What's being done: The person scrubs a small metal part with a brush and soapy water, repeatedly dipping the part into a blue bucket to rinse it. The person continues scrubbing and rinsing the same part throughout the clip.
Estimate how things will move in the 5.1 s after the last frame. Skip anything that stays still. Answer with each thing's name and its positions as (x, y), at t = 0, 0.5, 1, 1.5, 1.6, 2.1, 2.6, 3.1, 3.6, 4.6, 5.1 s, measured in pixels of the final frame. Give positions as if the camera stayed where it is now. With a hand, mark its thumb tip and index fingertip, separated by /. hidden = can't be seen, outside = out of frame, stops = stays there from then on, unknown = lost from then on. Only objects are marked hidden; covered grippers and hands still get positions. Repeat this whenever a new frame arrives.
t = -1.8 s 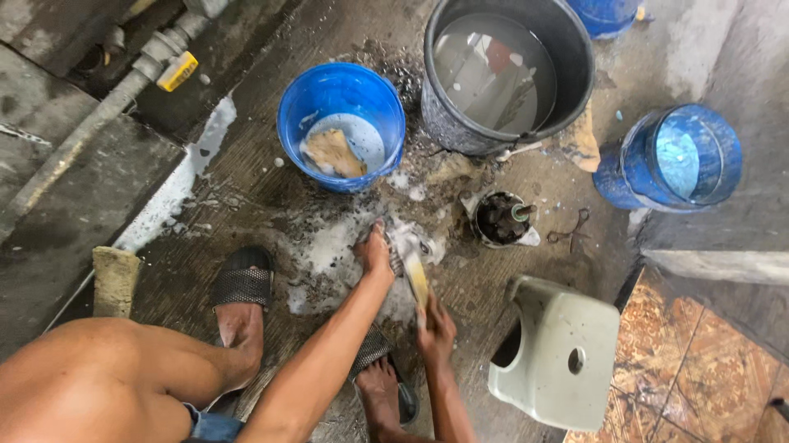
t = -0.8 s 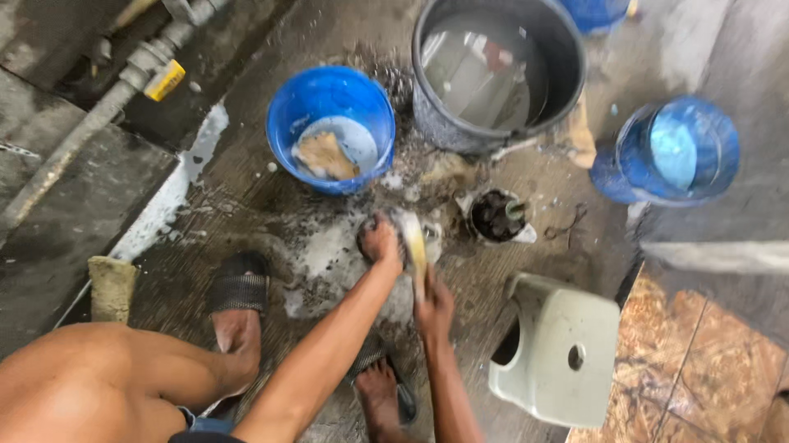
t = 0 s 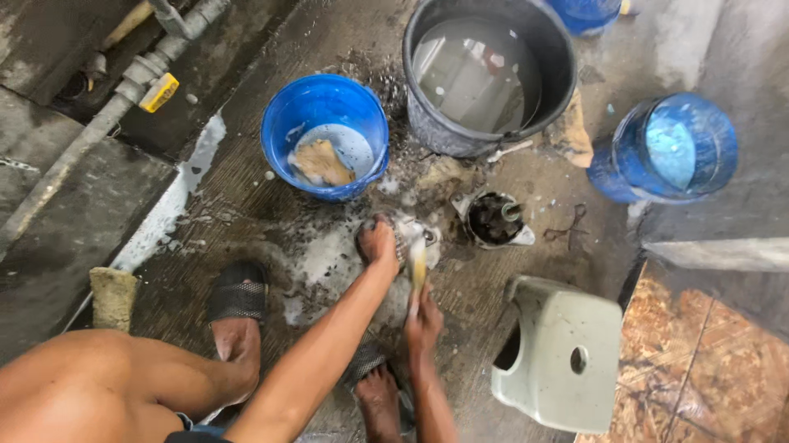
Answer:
yellow scrub brush: (418, 271) (419, 227) (412, 205) (412, 205) (419, 227) (422, 252) (411, 240) (430, 253) (460, 269) (456, 272) (448, 251)
round silver metal housing: (402, 242) (399, 231) (396, 227) (403, 230) (400, 229) (403, 228) (395, 227) (405, 229) (394, 258) (430, 238) (427, 224)
left hand: (375, 213)/(378, 227) (382, 202)/(379, 213) (399, 220)/(386, 215) (394, 209)/(391, 221) (387, 213)/(391, 216) (393, 206)/(381, 214) (373, 199)/(374, 212) (391, 214)/(380, 218) (398, 233)/(391, 244) (429, 272)/(435, 217) (433, 255)/(440, 208)
right hand: (415, 293)/(418, 283) (418, 260)/(428, 247) (412, 246)/(416, 241) (416, 238)/(416, 234) (422, 252)/(422, 252) (419, 279)/(423, 262) (414, 270)/(421, 248) (422, 289)/(425, 272) (448, 295)/(459, 281) (447, 296)/(464, 284) (431, 281)/(445, 267)

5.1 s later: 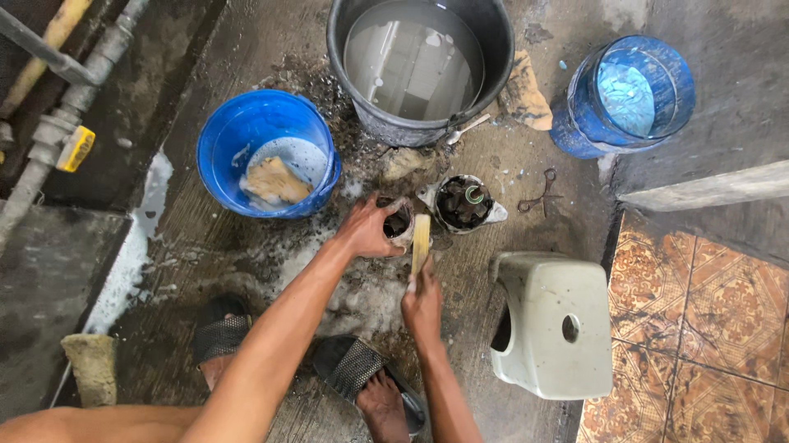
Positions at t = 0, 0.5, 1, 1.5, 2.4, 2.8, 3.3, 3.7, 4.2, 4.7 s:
yellow scrub brush: (420, 245) (420, 234) (421, 246) (427, 265) (419, 236) (426, 236) (434, 256) (420, 247) (459, 311) (389, 278)
round silver metal housing: (393, 221) (394, 219) (395, 237) (398, 242) (394, 240) (393, 237) (392, 238) (392, 240) (384, 231) (369, 250)
left hand: (404, 252)/(404, 202) (403, 251)/(401, 200) (403, 272)/(410, 215) (403, 277)/(413, 224) (400, 273)/(408, 219) (400, 272)/(406, 216) (394, 274)/(404, 223) (394, 274)/(404, 220) (397, 259)/(395, 243) (352, 241)/(368, 257)
right hand: (407, 279)/(420, 262) (405, 271)/(425, 249) (409, 288)/(423, 257) (425, 290)/(430, 279) (416, 270)/(417, 257) (430, 260)/(434, 255) (421, 284)/(433, 265) (417, 277)/(427, 260) (450, 340)/(464, 325) (398, 322)/(404, 291)

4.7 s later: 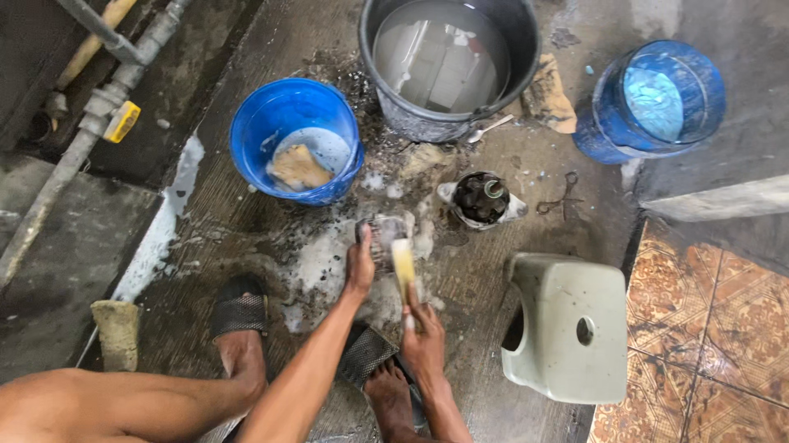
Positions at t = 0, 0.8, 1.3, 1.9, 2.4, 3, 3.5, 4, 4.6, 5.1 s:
yellow scrub brush: (404, 269) (382, 242) (395, 252) (406, 271) (400, 229) (452, 282) (416, 228) (406, 216) (397, 220) (440, 261)
round silver metal housing: (386, 241) (389, 253) (387, 240) (381, 246) (383, 245) (370, 243) (363, 249) (363, 247) (372, 254) (386, 246)
left hand: (370, 231)/(384, 249) (383, 255)/(386, 284) (367, 223)/(366, 237) (359, 224)/(358, 241) (377, 241)/(383, 259) (394, 260)/(371, 247) (379, 253)/(361, 254) (371, 252)/(364, 263) (355, 227)/(368, 237) (377, 244)/(379, 248)
right hand: (410, 314)/(418, 283) (390, 298)/(387, 265) (399, 291)/(401, 267) (411, 296)/(410, 275) (400, 267)/(402, 249) (444, 313)/(458, 293) (394, 260)/(427, 230) (392, 243)/(414, 221) (392, 255)/(409, 229) (437, 299)/(445, 276)

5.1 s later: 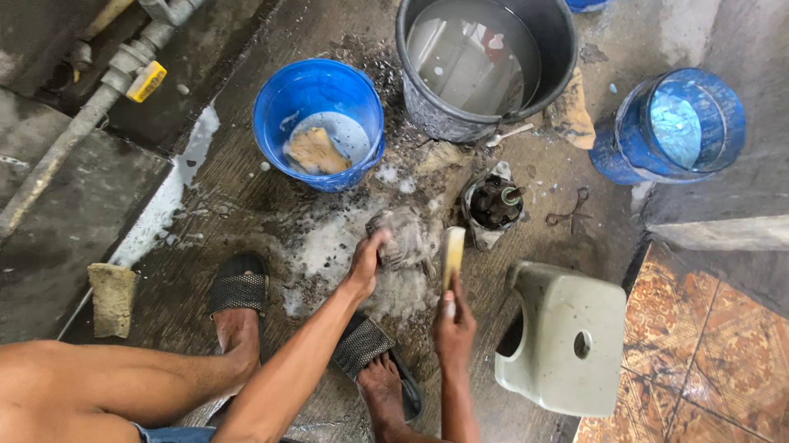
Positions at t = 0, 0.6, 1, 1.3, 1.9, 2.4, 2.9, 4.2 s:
yellow scrub brush: (452, 258) (420, 275) (416, 265) (382, 159) (399, 187) (412, 208) (412, 256) (440, 230)
round silver metal housing: (398, 237) (407, 244) (405, 241) (405, 255) (395, 251) (409, 252) (413, 243) (427, 264)
left hand: (390, 235)/(391, 239) (402, 235)/(408, 239) (401, 241)/(401, 240) (392, 233)/(401, 241) (376, 226)/(384, 238) (389, 226)/(393, 231) (392, 215)/(400, 228) (422, 242)/(416, 261)
right hand: (445, 297)/(456, 274) (417, 302)/(423, 278) (419, 295)/(424, 271) (394, 201)/(390, 171) (341, 155)/(348, 159) (436, 240)/(431, 249) (420, 294)/(422, 263) (443, 278)/(454, 246)

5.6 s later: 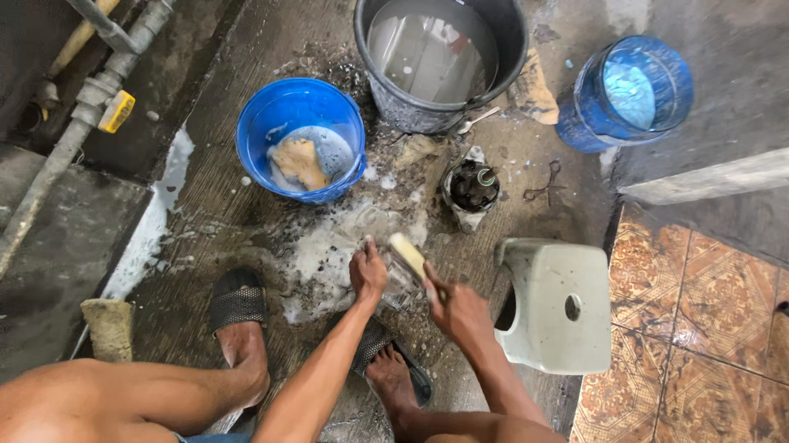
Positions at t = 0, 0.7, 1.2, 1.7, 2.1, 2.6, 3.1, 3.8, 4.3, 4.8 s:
yellow scrub brush: (413, 258) (398, 255) (428, 273) (415, 262) (419, 263) (440, 288) (419, 243) (394, 271) (383, 253) (379, 230)
round silver metal housing: (394, 271) (385, 269) (388, 280) (390, 280) (387, 280) (380, 270) (377, 256) (360, 250) stops
left hand: (369, 242)/(381, 266) (362, 240)/(376, 260) (388, 244)/(383, 270) (386, 247)/(368, 271) (373, 265)/(388, 261) (364, 245)/(364, 257) (347, 220)/(353, 219) (353, 217)/(356, 215) (349, 214)/(354, 220) (348, 215)/(354, 221)
right hand: (427, 290)/(422, 279) (427, 282)/(417, 271) (433, 298)/(432, 291) (429, 292)/(428, 281) (432, 292)/(430, 285) (455, 311)/(451, 302) (418, 268)/(422, 256) (403, 308)/(412, 284) (389, 292)/(392, 270) (380, 259)/(389, 246)

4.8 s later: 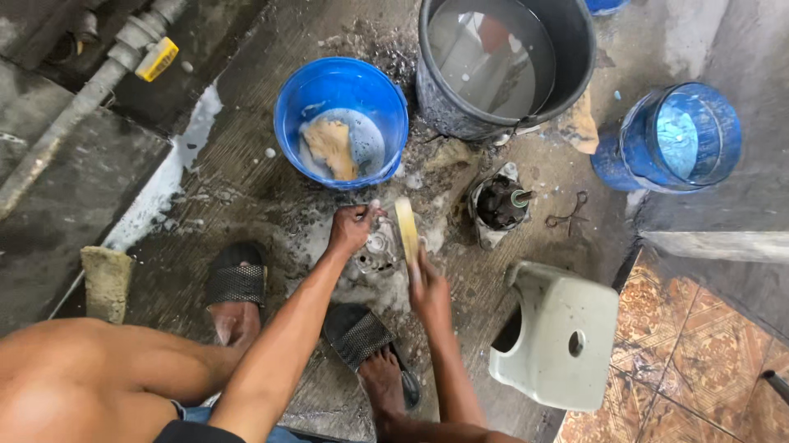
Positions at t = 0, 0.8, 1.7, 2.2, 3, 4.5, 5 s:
yellow scrub brush: (408, 233) (406, 266) (410, 272) (420, 279) (376, 144) (409, 253) (403, 237)
blue bucket of soapy water: (341, 122) (341, 122) (341, 122) (341, 122) (364, 139) (324, 89) (324, 89)
left hand: (377, 209)/(381, 216) (373, 208)/(372, 195) (372, 204)/(370, 200) (324, 178)/(309, 182) (346, 191)/(314, 164) (372, 218)/(372, 211) (370, 217)/(370, 212)
right hand: (406, 264)/(414, 250) (411, 294)/(413, 274) (408, 306)/(424, 282) (426, 311)/(434, 292) (369, 190)/(383, 179) (414, 301)/(421, 271) (416, 278)/(417, 252)

